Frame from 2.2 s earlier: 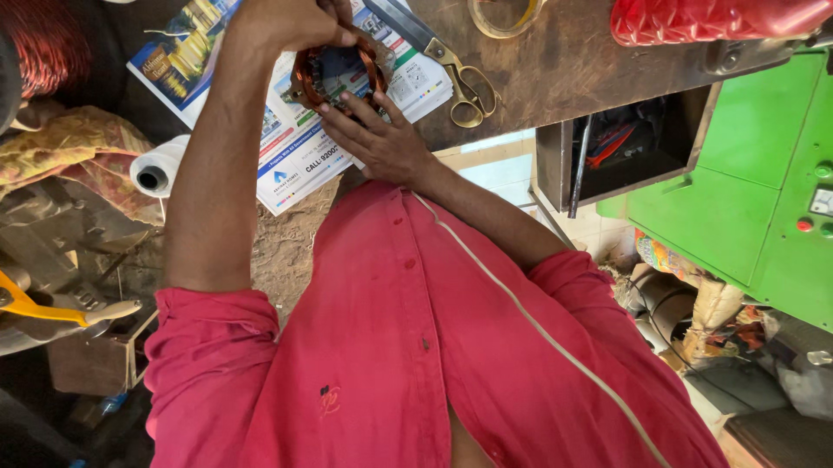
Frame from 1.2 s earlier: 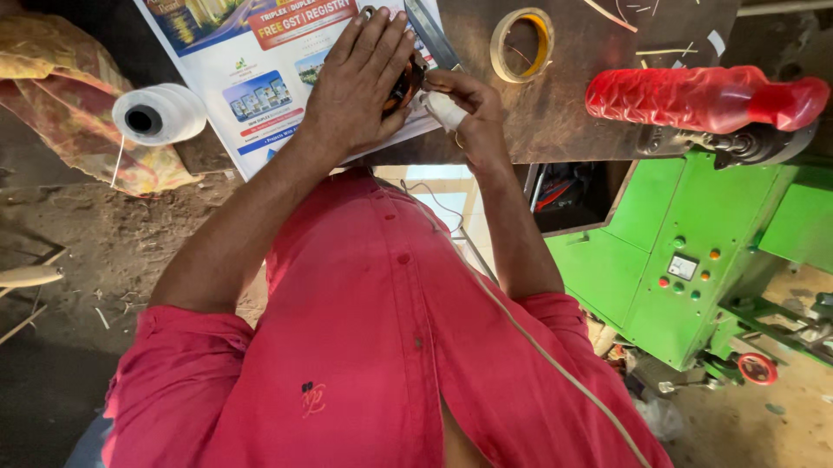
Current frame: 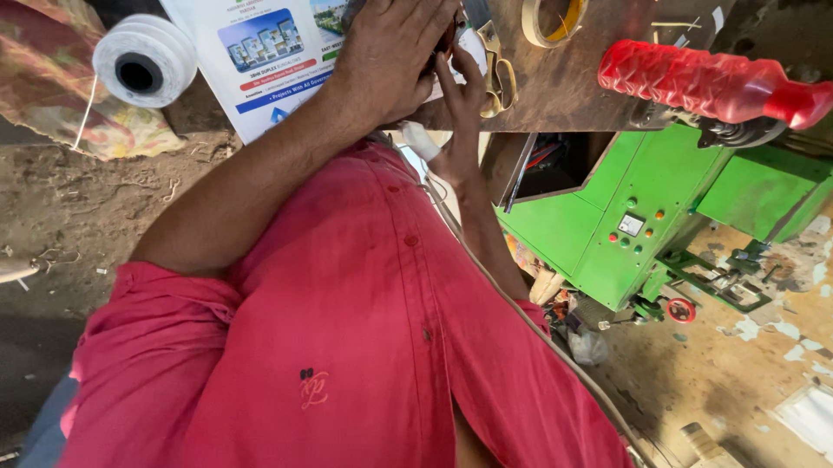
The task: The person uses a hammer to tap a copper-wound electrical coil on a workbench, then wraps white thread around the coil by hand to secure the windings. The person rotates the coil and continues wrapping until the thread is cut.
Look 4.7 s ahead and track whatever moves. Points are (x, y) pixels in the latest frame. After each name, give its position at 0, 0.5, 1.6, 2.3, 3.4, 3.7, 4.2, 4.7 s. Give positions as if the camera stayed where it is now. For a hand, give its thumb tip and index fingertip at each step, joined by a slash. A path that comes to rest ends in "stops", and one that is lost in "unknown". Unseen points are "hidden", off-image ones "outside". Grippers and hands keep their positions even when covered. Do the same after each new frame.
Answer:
copper-wound stator coil: (440, 39) (402, 18) (458, 10) outside stops
left hand: (428, 71)/outside (525, 44)/outside outside (392, 34)/outside (283, 303)/(316, 311) (391, 60)/(358, 42) (380, 85)/(372, 79) (403, 43)/outside
right hand: (402, 127)/(441, 55) (535, 141)/(552, 78) (545, 114)/(545, 51) (452, 73)/(469, 2) (692, 168)/(655, 141) (488, 117)/(475, 100) (666, 152)/(678, 119) (442, 34)/outside

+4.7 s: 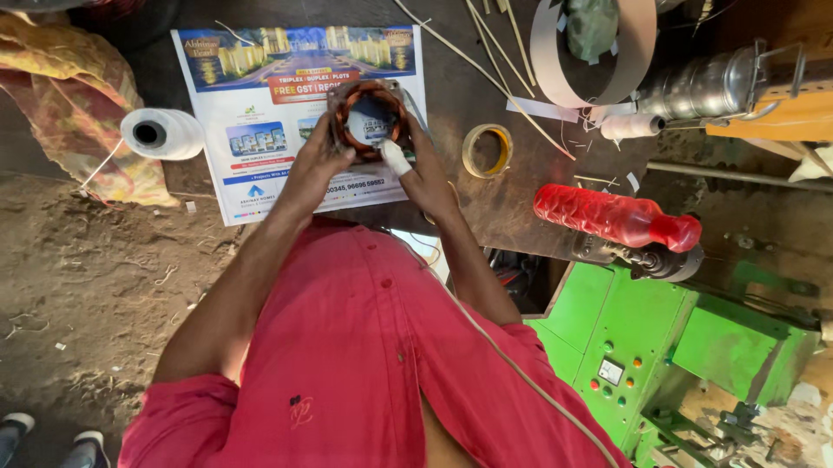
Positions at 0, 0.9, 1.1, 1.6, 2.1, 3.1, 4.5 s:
left hand: (355, 152)/(330, 111) (272, 222)/(259, 198) (341, 199)/(334, 178) (374, 151)/(374, 140) (387, 153)/(375, 149) (339, 162)/(332, 157) (328, 190)/(335, 184)
right hand: (386, 151)/(406, 110) (504, 253)/(508, 235) (425, 207)/(428, 182) (382, 203)/(387, 186) (381, 202)/(382, 187) (388, 216)/(386, 193) (365, 189)/(349, 170)

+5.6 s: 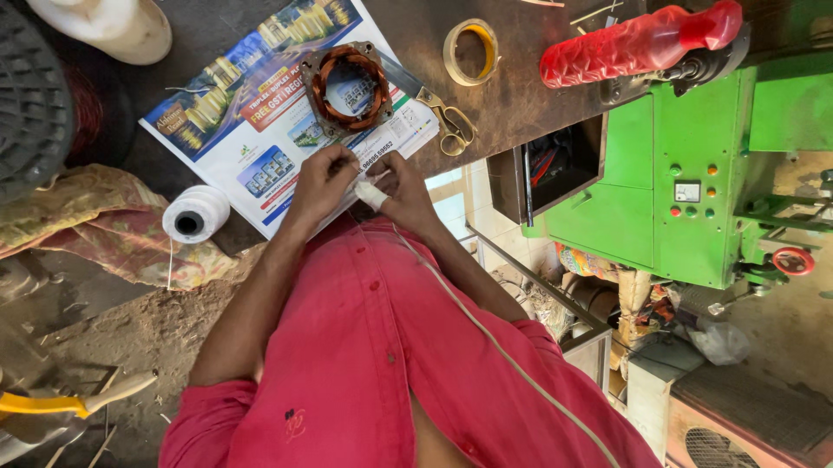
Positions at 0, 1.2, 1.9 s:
left hand: (356, 169)/(357, 168) (349, 191)/(353, 181) (359, 174)/(362, 163)
right hand: (359, 193)/(374, 172) (383, 166)/(364, 162) (365, 201)/(374, 184)

